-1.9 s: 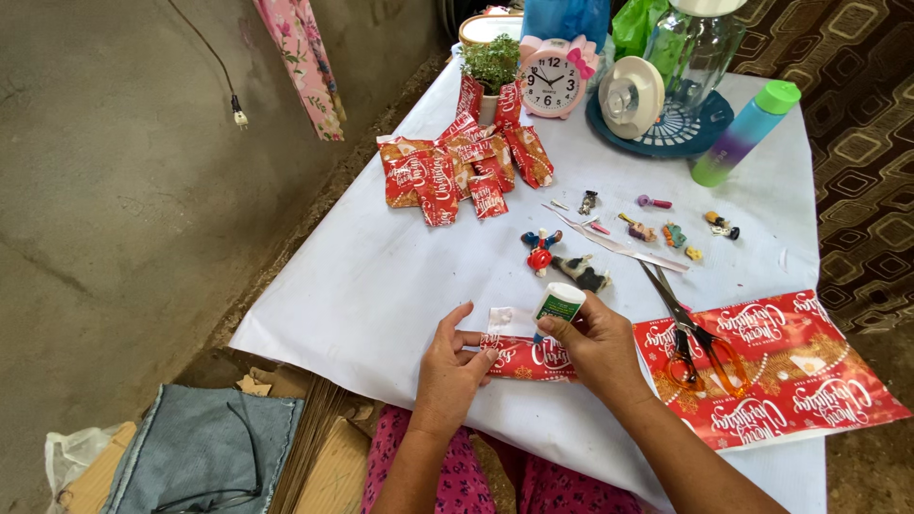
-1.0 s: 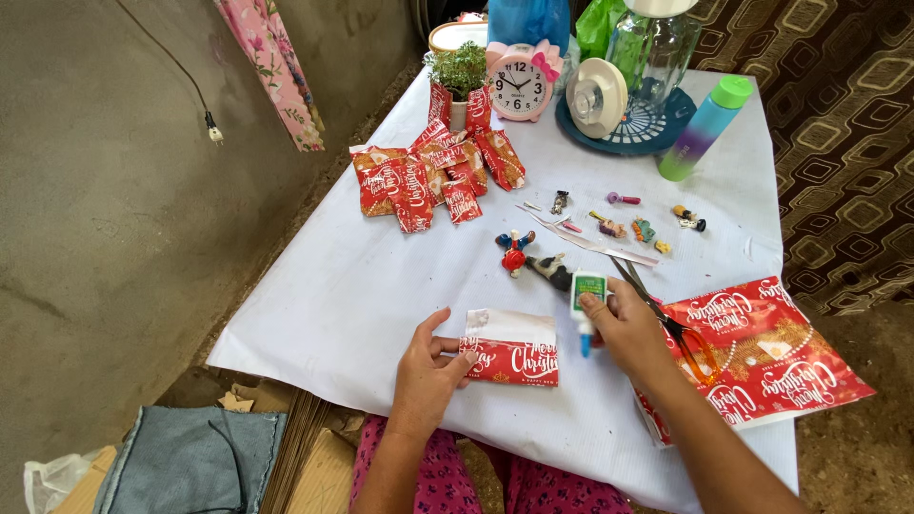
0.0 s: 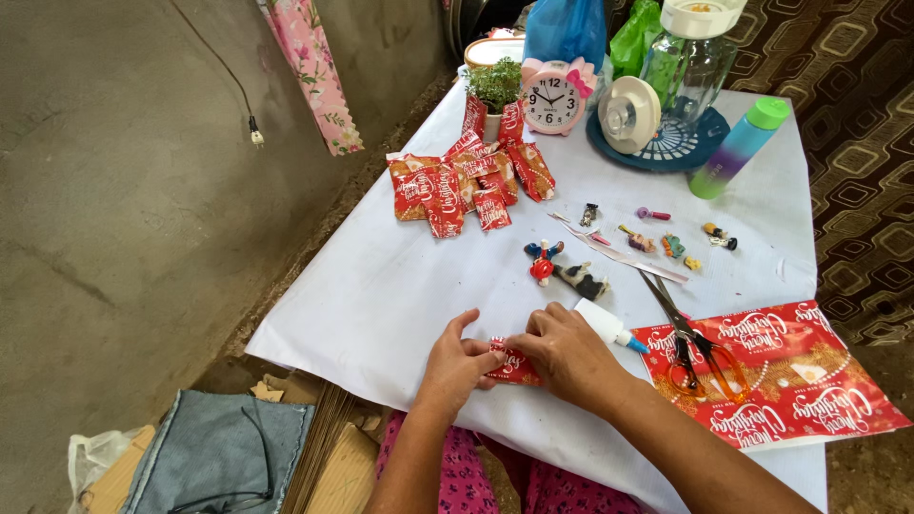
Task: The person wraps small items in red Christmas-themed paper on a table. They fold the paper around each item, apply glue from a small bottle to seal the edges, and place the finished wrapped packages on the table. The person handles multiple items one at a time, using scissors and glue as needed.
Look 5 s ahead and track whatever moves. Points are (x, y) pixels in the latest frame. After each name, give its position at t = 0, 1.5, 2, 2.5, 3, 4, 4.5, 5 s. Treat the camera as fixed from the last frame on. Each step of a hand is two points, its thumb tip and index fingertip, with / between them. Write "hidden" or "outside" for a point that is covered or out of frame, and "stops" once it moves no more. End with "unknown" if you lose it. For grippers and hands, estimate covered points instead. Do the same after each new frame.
folded red Christmas paper packet: (517, 363) (520, 354) (516, 356) (519, 361) (519, 355) (519, 365) (543, 351) (523, 366)
left hand: (500, 358)/(473, 316) (493, 357)/(466, 319) (488, 355)/(470, 321) (487, 357)/(471, 321) (487, 357)/(472, 324) (491, 362)/(490, 345) (515, 351)/(475, 318) (538, 370)/(526, 330)
right hand: (528, 363)/(508, 347) (554, 340)/(547, 355) (551, 354)/(551, 364) (554, 349)/(550, 360) (499, 413)/(500, 367) (572, 382)/(586, 363) (570, 361)/(570, 341) (595, 340)/(606, 303)

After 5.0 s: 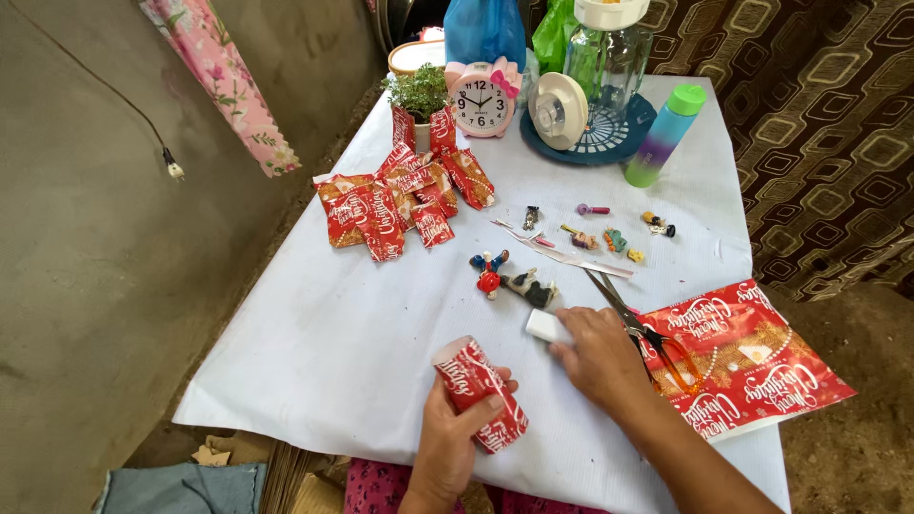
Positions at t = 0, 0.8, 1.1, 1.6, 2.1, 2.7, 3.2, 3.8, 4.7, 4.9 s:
folded red Christmas paper packet: (480, 393) (512, 421) (519, 443) (527, 454) (525, 453) (522, 446) (523, 448) (503, 394) (489, 381) (491, 384)
white glue bottle with blue tip: (551, 328) (510, 341) (511, 359) (517, 379) (529, 376) (546, 373) (521, 380) (582, 349) (574, 330) (574, 330)
left hand: (495, 396)/(481, 353) (538, 441)/(516, 386) (541, 463)/(525, 403) (551, 475)/(533, 407) (550, 476)/(533, 413) (544, 474)/(526, 409) (545, 469)/(530, 412) (509, 372)/(507, 359) (473, 346)/(474, 344) (468, 345)/(473, 344)
right hand: (553, 350)/(561, 310) (509, 362)/(503, 317) (506, 380)/(499, 338) (514, 401)/(505, 355) (524, 398)/(514, 356) (539, 395)/(529, 351) (520, 397)/(512, 348) (565, 356)/(584, 295) (490, 342)/(490, 346) (490, 343)/(489, 345)

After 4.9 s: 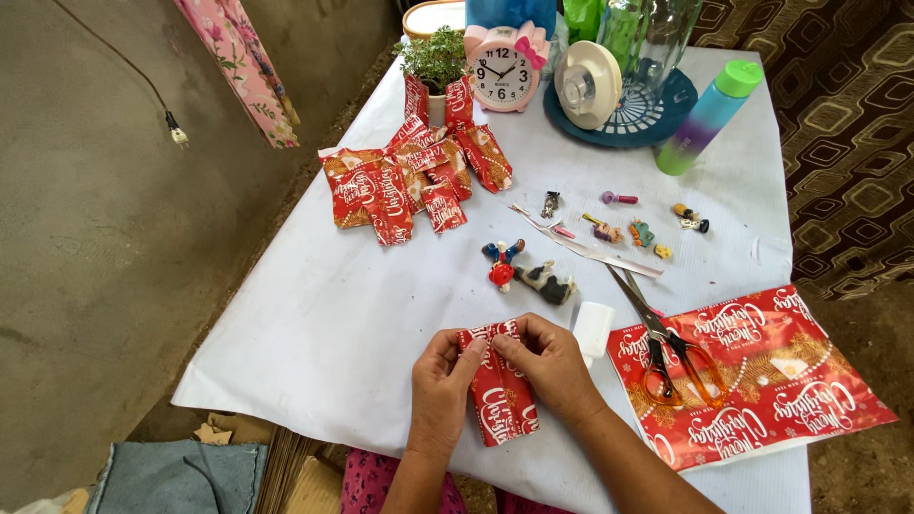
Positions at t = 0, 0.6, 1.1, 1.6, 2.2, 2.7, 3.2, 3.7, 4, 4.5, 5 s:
folded red Christmas paper packet: (498, 384) (505, 382) (507, 381) (508, 386) (501, 365) (482, 347) stops
left hand: (475, 342)/(481, 341) (476, 348)/(482, 340) (475, 346)/(484, 345) (483, 346)/(487, 344) (475, 336)/(463, 316) (450, 332)/(409, 297) (454, 330)/(409, 295) (467, 342)/(425, 301) (461, 334)/(419, 292) (438, 335)/(400, 296) (440, 335)/(401, 295)
right hand: (499, 341)/(498, 342) (501, 341)/(495, 342) (503, 336)/(496, 343) (503, 337)/(498, 342) (523, 318)/(523, 302) (521, 359)/(544, 305) (510, 363)/(549, 301) (516, 377)/(555, 307) (516, 380)/(550, 303) (488, 367)/(521, 292) (484, 360)/(515, 287)

